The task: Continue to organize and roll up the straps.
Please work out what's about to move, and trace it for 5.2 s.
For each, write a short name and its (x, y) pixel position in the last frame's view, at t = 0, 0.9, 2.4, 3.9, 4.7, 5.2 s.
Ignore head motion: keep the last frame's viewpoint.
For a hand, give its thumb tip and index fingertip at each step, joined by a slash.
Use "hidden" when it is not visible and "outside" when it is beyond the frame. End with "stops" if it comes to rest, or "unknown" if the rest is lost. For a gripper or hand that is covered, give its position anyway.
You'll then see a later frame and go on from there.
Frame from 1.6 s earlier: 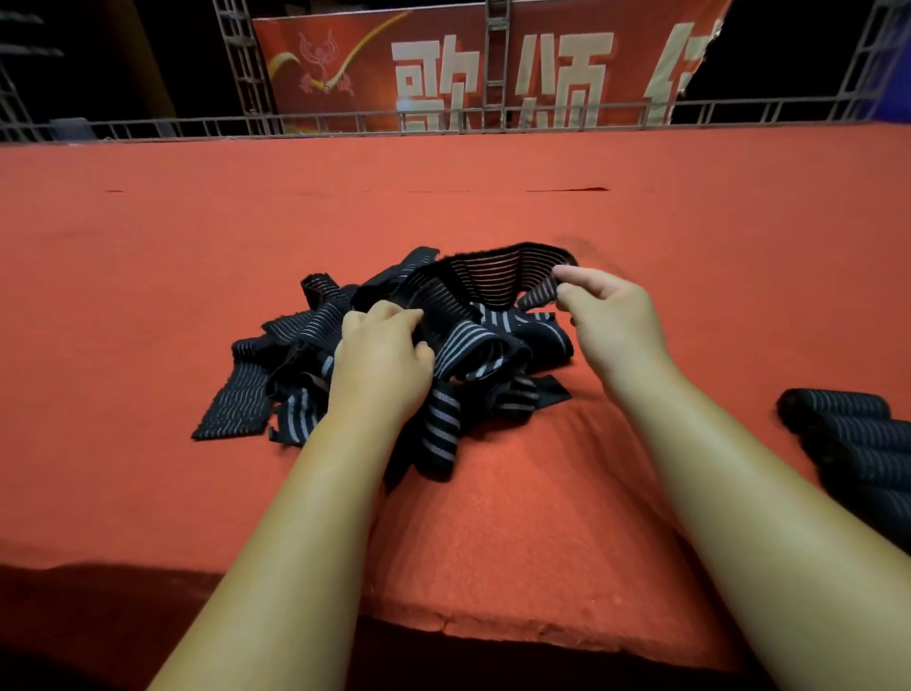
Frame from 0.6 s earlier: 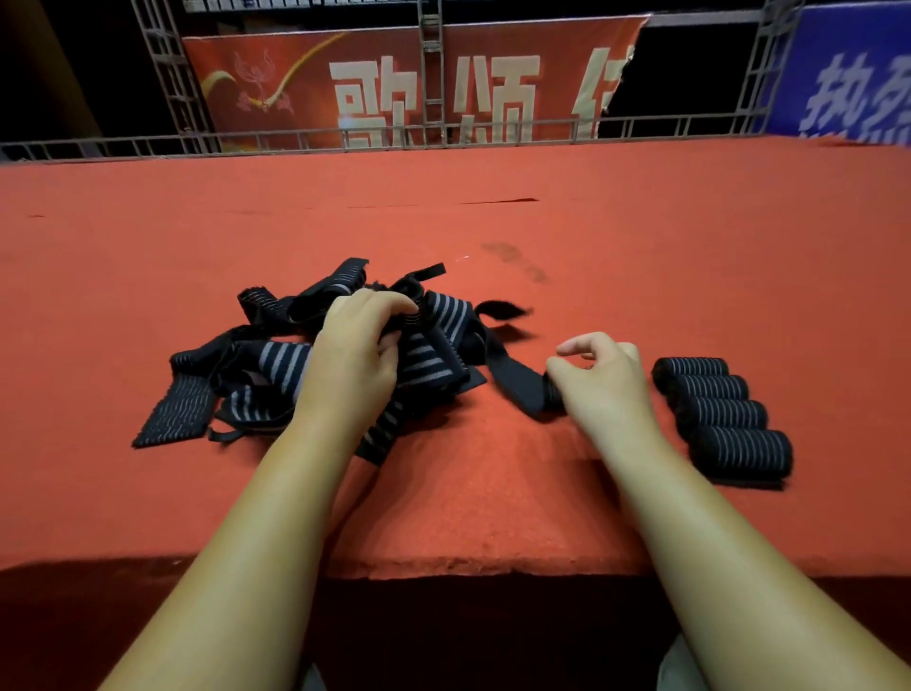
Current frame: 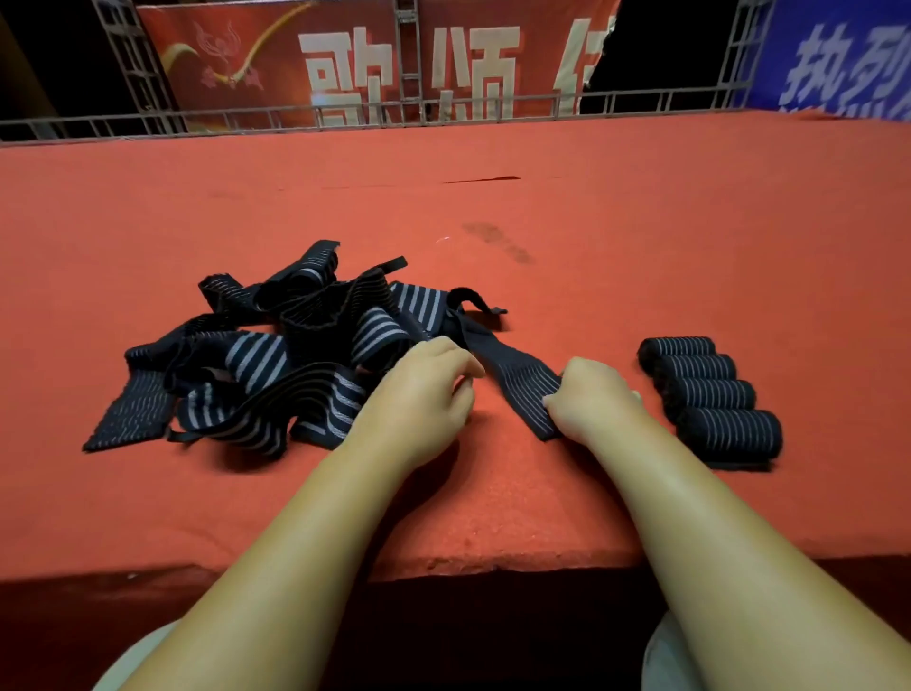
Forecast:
black strap with thin white stripes: (510, 370) (539, 454) (526, 431) (460, 494) (438, 353) (495, 399)
black strap with thin white stripes: hidden hidden hidden (283, 245) (388, 249) (492, 154)
left hand: (461, 382)/(479, 373) (531, 479)/(558, 447) (463, 293)/(484, 310) (243, 206)/(258, 195) (378, 142)/(401, 56) (436, 130)/(414, 145)
right hand: (551, 394)/(561, 392) (549, 365)/(553, 389) (513, 316)/(508, 312) (381, 357)/(369, 341) (492, 127)/(464, 111) (536, 202)/(507, 198)

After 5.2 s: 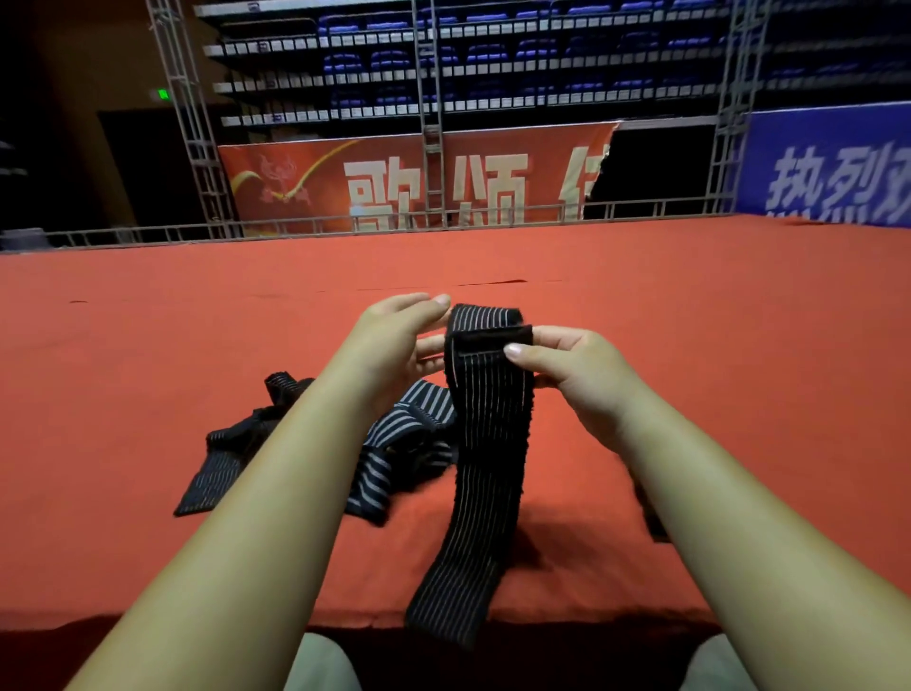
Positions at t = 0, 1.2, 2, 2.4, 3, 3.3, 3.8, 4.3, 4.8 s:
black strap with thin white stripes: (487, 477) (482, 461) (559, 406) (517, 388) (526, 400) (521, 401) (501, 476) (511, 527) (509, 521)
black strap with thin white stripes: (484, 318) (486, 425) (475, 348) (512, 388) (522, 400) (521, 401) (501, 476) (511, 527) (509, 521)
left hand: (449, 306)/(436, 306) (475, 323)/(493, 297) (454, 217)/(465, 213) (480, 218)/(496, 218) (481, 224)/(508, 230) (483, 254)/(497, 241) (476, 301)/(488, 313) (480, 403)/(484, 410) (478, 419)/(482, 410)
right hand: (509, 351)/(493, 345) (527, 317)/(501, 309) (556, 246)/(541, 247) (553, 236)/(542, 248) (549, 245)/(537, 260) (546, 246)/(561, 272) (527, 294)/(525, 313) (518, 406)/(514, 413) (512, 419)/(505, 411)

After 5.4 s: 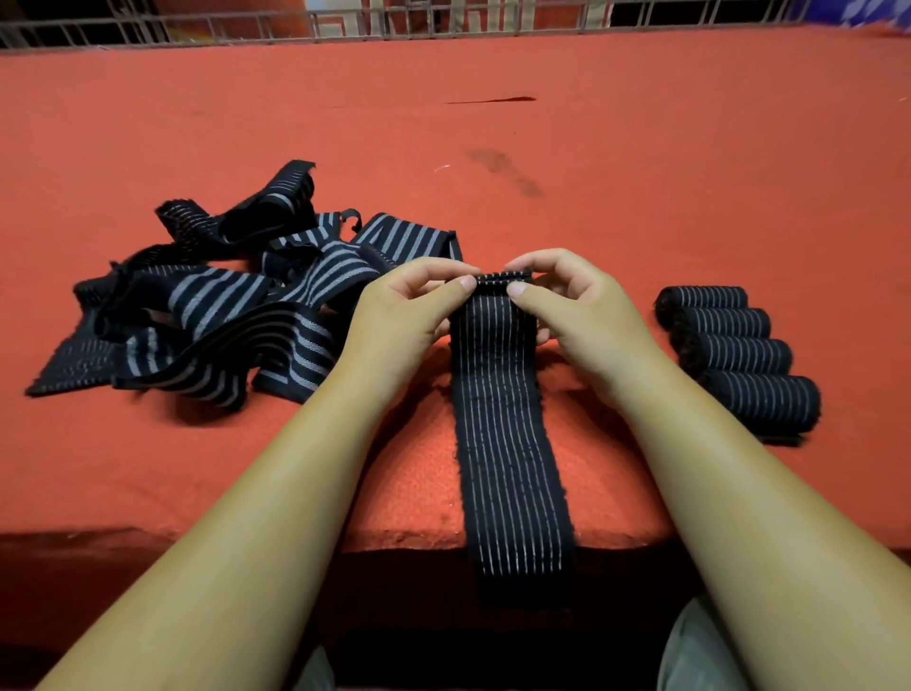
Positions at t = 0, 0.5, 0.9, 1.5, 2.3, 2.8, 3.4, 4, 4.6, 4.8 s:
black strap with thin white stripes: (505, 427) (510, 426) (511, 428) (512, 426) (514, 423) (516, 424) (513, 417) (515, 417) (510, 413) (513, 401)
left hand: (469, 287)/(478, 280) (472, 301)/(476, 276) (472, 309)/(481, 286) (470, 295)/(472, 283) (469, 281)/(480, 294) (471, 298)/(484, 303) (461, 293)/(461, 297) (471, 294)/(463, 289) (469, 292)/(462, 285) (470, 300)/(467, 282)
right hand: (514, 288)/(509, 276) (525, 285)/(520, 276) (529, 275)/(514, 282) (533, 290)/(524, 282) (538, 274)/(526, 299) (531, 297)/(523, 288) (535, 281)/(519, 282) (528, 288)/(526, 268) (520, 295)/(514, 282) (528, 288)/(513, 284)

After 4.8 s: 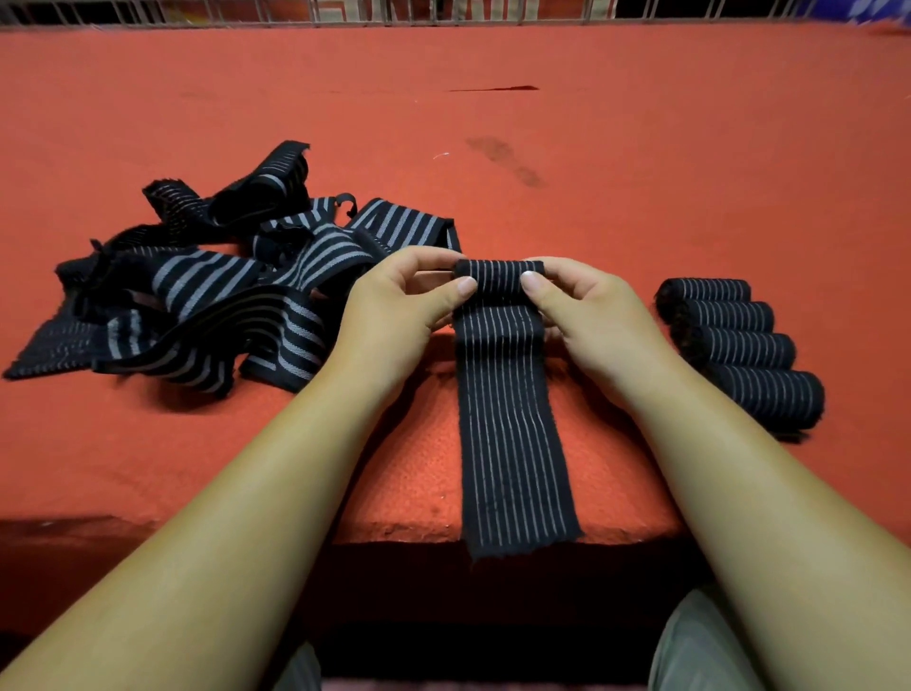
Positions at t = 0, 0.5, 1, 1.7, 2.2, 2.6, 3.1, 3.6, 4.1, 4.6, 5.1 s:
black strap with thin white stripes: (508, 392) (498, 371) (499, 360) (507, 360) (505, 361) (501, 357) (499, 337) (497, 340) (503, 331) (500, 321) (501, 318)
left hand: (467, 287)/(463, 269) (457, 275)/(461, 267) (472, 269)/(476, 254) (464, 291)/(473, 293) (473, 281)/(487, 280) (467, 277)/(480, 278) (471, 273)/(469, 250) (464, 282)/(476, 279) (466, 291)/(468, 274) (465, 282)/(466, 270) (466, 301)/(470, 281)
right hand: (526, 276)/(511, 271) (521, 287)/(516, 247) (542, 279)/(522, 255) (549, 285)/(539, 255) (533, 288)/(529, 254) (528, 292)/(522, 245) (535, 281)/(512, 262) (522, 287)/(512, 253) (532, 272)/(522, 257) (532, 265)/(514, 269) (527, 286)/(522, 254)

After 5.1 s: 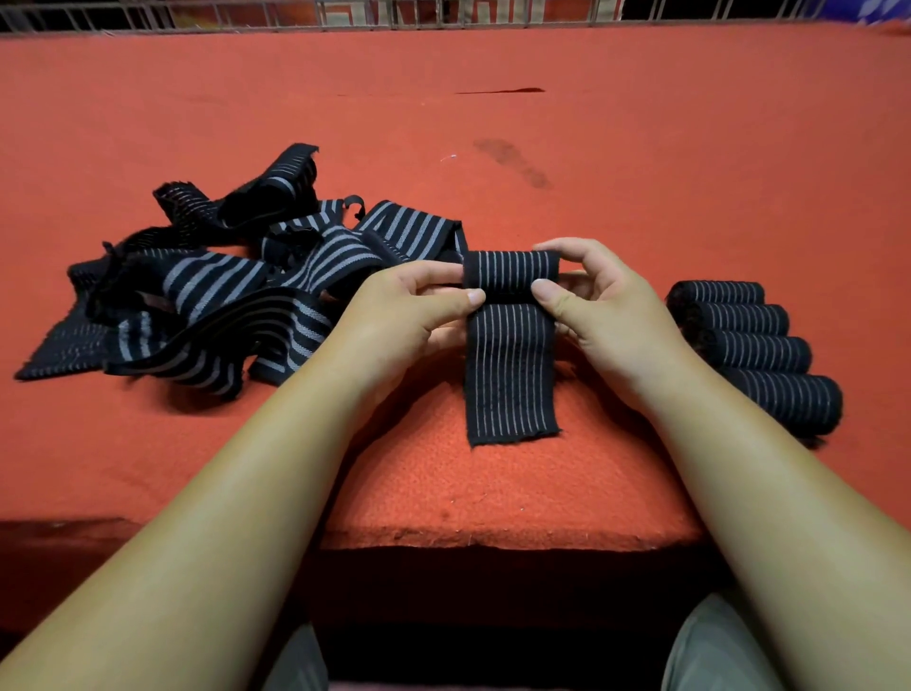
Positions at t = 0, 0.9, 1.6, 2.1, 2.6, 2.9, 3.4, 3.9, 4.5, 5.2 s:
black strap with thin white stripes: (511, 321) (515, 301) (511, 294) (514, 291) (510, 287) (507, 285) (505, 287) (528, 296) (721, 267) (723, 276)
left hand: (476, 303)/(480, 284) (477, 284)/(468, 268) (473, 277)/(472, 269) (476, 288)/(480, 276) (474, 277)/(481, 282) (472, 287)/(477, 273) (469, 288)/(458, 269) (501, 307)/(485, 281) (694, 281)/(695, 257) (720, 274)/(714, 274)
right hand: (537, 289)/(533, 256) (540, 285)/(536, 251) (533, 288)/(532, 249) (537, 283)/(532, 253) (536, 283)/(532, 257) (539, 268)/(529, 264) (537, 302)/(535, 258) (566, 295)/(561, 254) (783, 271)/(781, 224) (778, 274)/(770, 246)

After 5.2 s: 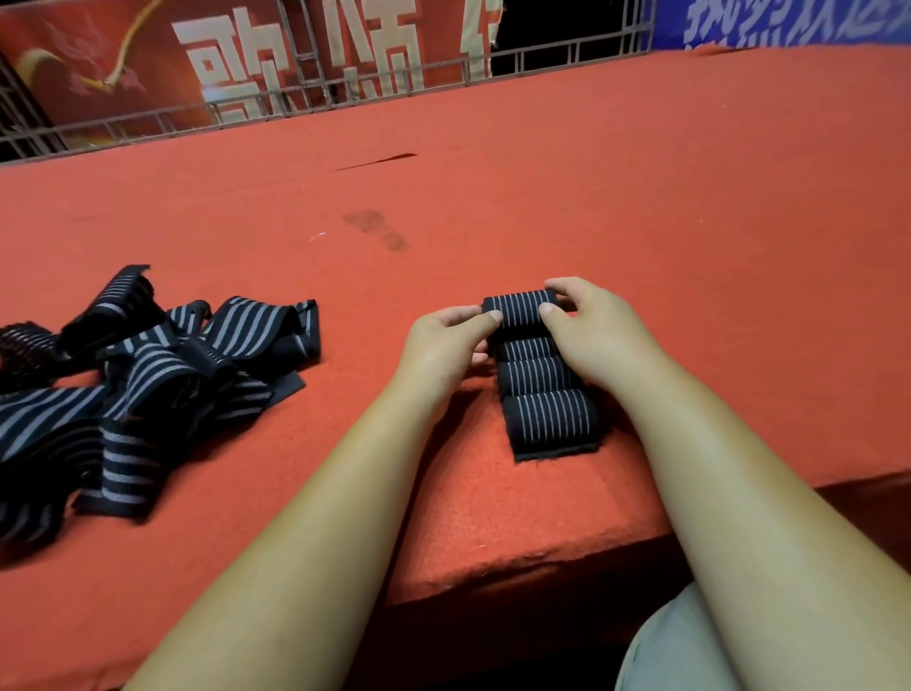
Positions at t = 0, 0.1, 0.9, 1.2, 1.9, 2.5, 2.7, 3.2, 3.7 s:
black strap with thin white stripes: (60, 346) (60, 346) (60, 346) (60, 346) (60, 346) (57, 341) (68, 338) (27, 327) outside
left hand: (499, 315)/(498, 314) (497, 314)/(496, 314) (244, 394)/(260, 381) (108, 435)/(119, 419) outside outside outside outside (20, 398)/outside
right hand: (547, 304)/(544, 279) (545, 304)/(548, 276) (347, 347)/(329, 340) (251, 397)/(227, 402) (36, 367)/(12, 383) (109, 298)/(118, 302) (126, 302)/(127, 301) (22, 256)/(15, 258) (36, 241)/outside

